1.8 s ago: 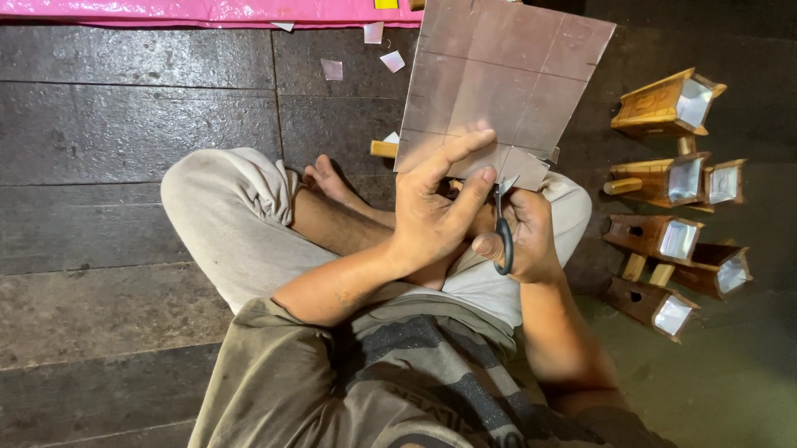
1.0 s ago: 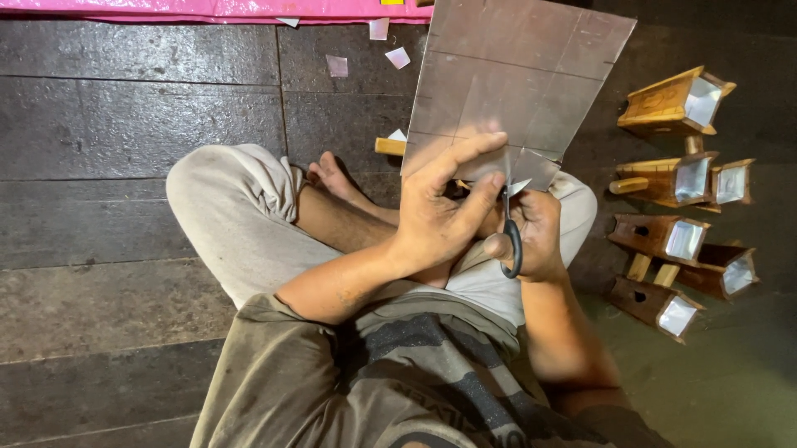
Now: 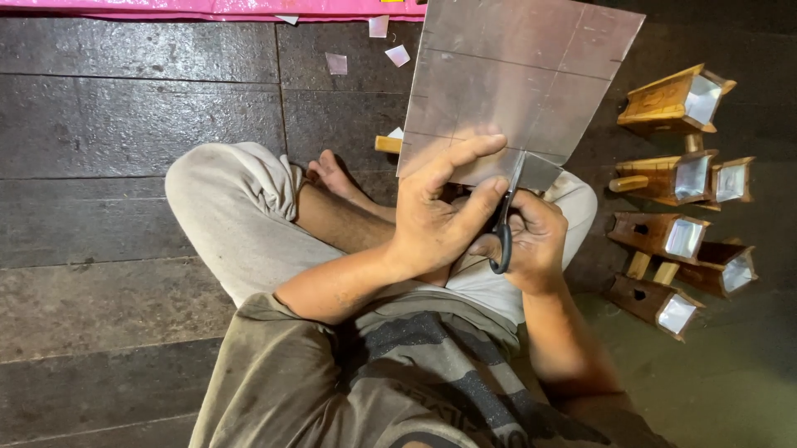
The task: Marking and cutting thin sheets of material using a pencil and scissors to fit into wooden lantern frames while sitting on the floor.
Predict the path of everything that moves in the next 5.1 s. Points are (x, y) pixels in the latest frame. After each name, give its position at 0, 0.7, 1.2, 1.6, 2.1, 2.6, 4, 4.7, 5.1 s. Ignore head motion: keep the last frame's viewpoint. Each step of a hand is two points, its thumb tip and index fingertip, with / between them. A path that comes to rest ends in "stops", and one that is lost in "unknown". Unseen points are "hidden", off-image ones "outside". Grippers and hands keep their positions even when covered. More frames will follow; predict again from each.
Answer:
thin silver metal sheet: (514, 85) (517, 89) (516, 87) (540, 100) (546, 107) (556, 118) (544, 69) (551, 84) (557, 86)
black-handled scissors: (504, 215) (505, 219) (504, 221) (507, 217) (565, 207) (595, 211) (502, 213) (508, 218) (510, 220)
left hand: (503, 180)/(500, 137) (505, 179)/(497, 133) (508, 181)/(499, 141) (504, 184)/(493, 140) (512, 188)/(501, 138) (505, 186)/(476, 104) (479, 162)/(464, 100) (492, 179)/(479, 111) (494, 182)/(483, 115)
right hand: (465, 249)/(483, 212) (466, 255)/(483, 215) (463, 257)/(484, 219) (476, 191)/(497, 199) (522, 168)/(556, 152) (525, 191)/(585, 183) (472, 255)/(472, 198) (478, 249)/(488, 222) (464, 249)/(473, 217)

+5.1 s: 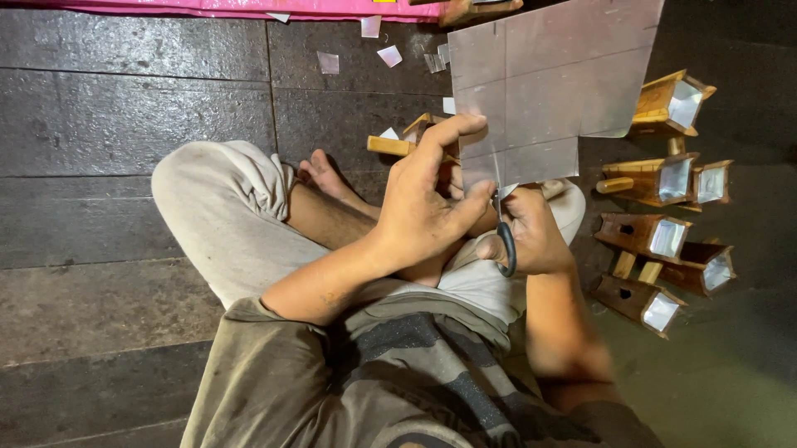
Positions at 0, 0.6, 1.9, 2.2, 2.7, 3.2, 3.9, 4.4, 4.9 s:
thin silver metal sheet: (549, 90) (551, 91) (557, 92) (538, 105) (495, 86) (498, 93) (504, 96) stops
black-handled scissors: (502, 221) (500, 224) (499, 225) (485, 228) (497, 226) (501, 233) (504, 241) stops
left hand: (487, 183)/(477, 117) (488, 189)/(478, 126) (486, 184)/(480, 133) (470, 163)/(478, 117) (488, 172)/(479, 115) (494, 187)/(478, 129) (497, 198)/(479, 138) stops
right hand: (457, 250)/(465, 218) (475, 258)/(462, 198) (458, 254)/(472, 231) (447, 257)/(462, 237) (460, 255)/(457, 184) (460, 273)/(453, 167) (444, 287)/(446, 191) (458, 282)/(462, 186) (453, 280)/(458, 193)

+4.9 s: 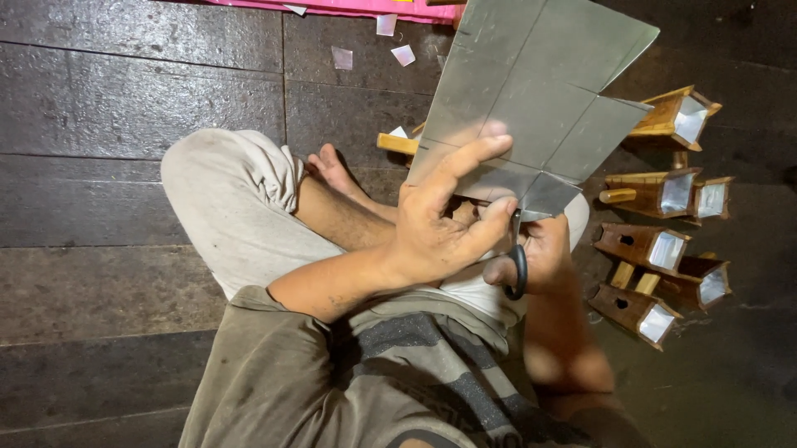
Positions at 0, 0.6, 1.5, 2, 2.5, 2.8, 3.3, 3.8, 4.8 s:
thin silver metal sheet: (530, 102) (530, 101) (526, 93) (565, 113) (551, 84) (555, 96) (562, 89) (562, 91) (574, 98)
black-handled scissors: (516, 244) (511, 234) (507, 225) (634, 205) (556, 192) (497, 226) (507, 213) (508, 219) (508, 224)
left hand: (513, 202)/(505, 144) (509, 202)/(503, 145) (507, 196)/(488, 124) (526, 207)/(514, 134) (490, 155)/(498, 113) (493, 161)/(506, 118) (493, 168)/(510, 118) (497, 176)/(513, 131) (505, 188)/(524, 136)
right hand: (465, 278)/(473, 193) (470, 281)/(477, 224) (462, 210)/(482, 206) (585, 191)/(626, 178) (560, 198)/(547, 205) (469, 222)/(468, 200) (465, 232)/(462, 189) (484, 243)/(471, 175) (466, 253)/(477, 201)

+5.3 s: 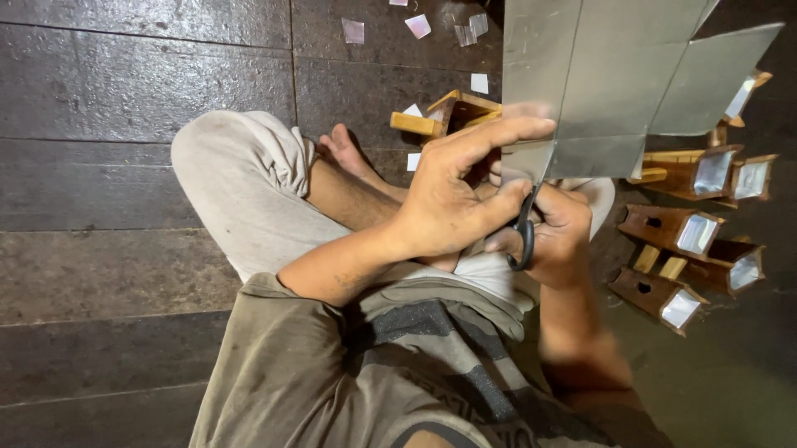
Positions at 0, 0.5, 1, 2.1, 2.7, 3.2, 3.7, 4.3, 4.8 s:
thin silver metal sheet: (616, 77) (609, 80) (522, 60) (529, 69) (536, 73) (543, 75) (546, 75) (538, 67) (550, 85)
black-handled scissors: (526, 217) (528, 214) (514, 226) (521, 203) (528, 208) (528, 215) (527, 204) (520, 209) (544, 188)
left hand: (525, 177)/(545, 124) (523, 177)/(543, 128) (510, 134)/(512, 105) (519, 150)/(534, 107) (525, 162)/(538, 121) (525, 167)/(538, 129) (526, 164)/(539, 122) (524, 164)/(522, 107) (525, 164)/(525, 97)
right hand: (489, 247)/(498, 168) (488, 238)/(498, 175) (474, 257)/(484, 207) (480, 229)/(483, 193) (497, 235)/(491, 186) (478, 250)/(481, 166) (490, 248)/(500, 194) (483, 225)/(503, 192) (531, 169)/(551, 166)

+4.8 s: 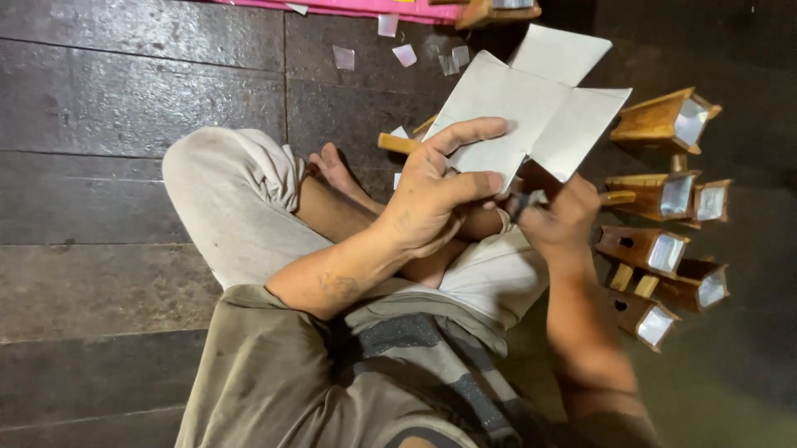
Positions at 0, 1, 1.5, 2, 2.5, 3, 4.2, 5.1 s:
thin silver metal sheet: (526, 107) (543, 111) (544, 94) (563, 96) (569, 99) (575, 98) (584, 104) (576, 99)
black-handled scissors: (523, 203) (612, 205) (580, 192) (503, 216) (509, 213) (512, 213) (511, 219) (510, 222)
left hand: (505, 177)/(503, 118) (526, 185)/(459, 82) (482, 150)/(487, 94) (488, 157)/(495, 102) (503, 172)/(505, 111) (502, 171)/(505, 112) (505, 182)/(507, 125) (504, 182)/(499, 116)
right hand: (511, 186)/(529, 183) (561, 210)/(595, 189) (574, 200)/(574, 155) (468, 244)/(472, 194) (463, 241)/(474, 204) (460, 243)/(473, 197) (456, 246)/(477, 199) (466, 242)/(485, 205)

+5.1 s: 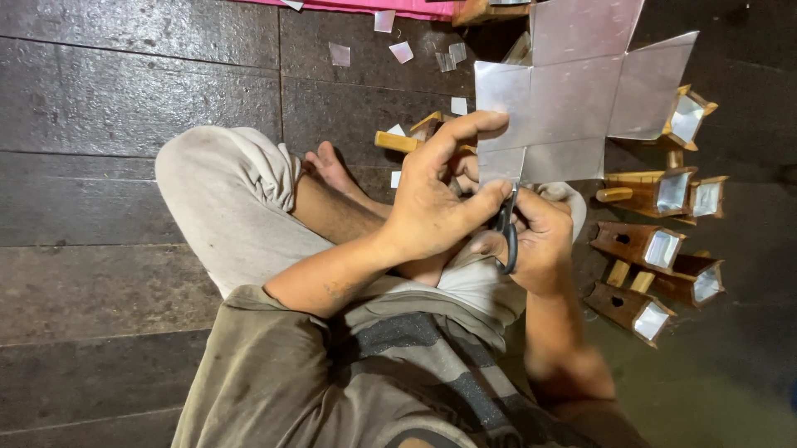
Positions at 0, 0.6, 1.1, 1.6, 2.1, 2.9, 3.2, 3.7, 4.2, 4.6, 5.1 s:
thin silver metal sheet: (575, 97) (517, 66) (510, 77) (510, 81) (509, 83) (516, 87) (515, 87) (512, 85) (524, 87) (534, 98) (534, 98)
black-handled scissors: (508, 221) (502, 219) (499, 212) (502, 212) (503, 215) (504, 217) (501, 217) (504, 210) (503, 222) (570, 211) (583, 222)
left hand: (502, 182)/(498, 114) (486, 146)/(484, 126) (491, 159)/(494, 130) (496, 162)/(488, 117) (493, 163)/(488, 118) (498, 168)/(494, 123) (497, 167)/(494, 120) (497, 171)/(494, 119) (507, 175)/(502, 119) (502, 178)/(495, 123) (512, 193)/(500, 133)
right hand: (464, 242)/(483, 204) (467, 262)/(468, 194) (464, 239)/(462, 199) (472, 244)/(474, 206) (468, 252)/(466, 212) (471, 247)/(471, 204) (462, 253)/(472, 200) (463, 243)/(481, 188) (462, 234)/(479, 197) (507, 189)/(552, 169) (515, 193)/(576, 201)

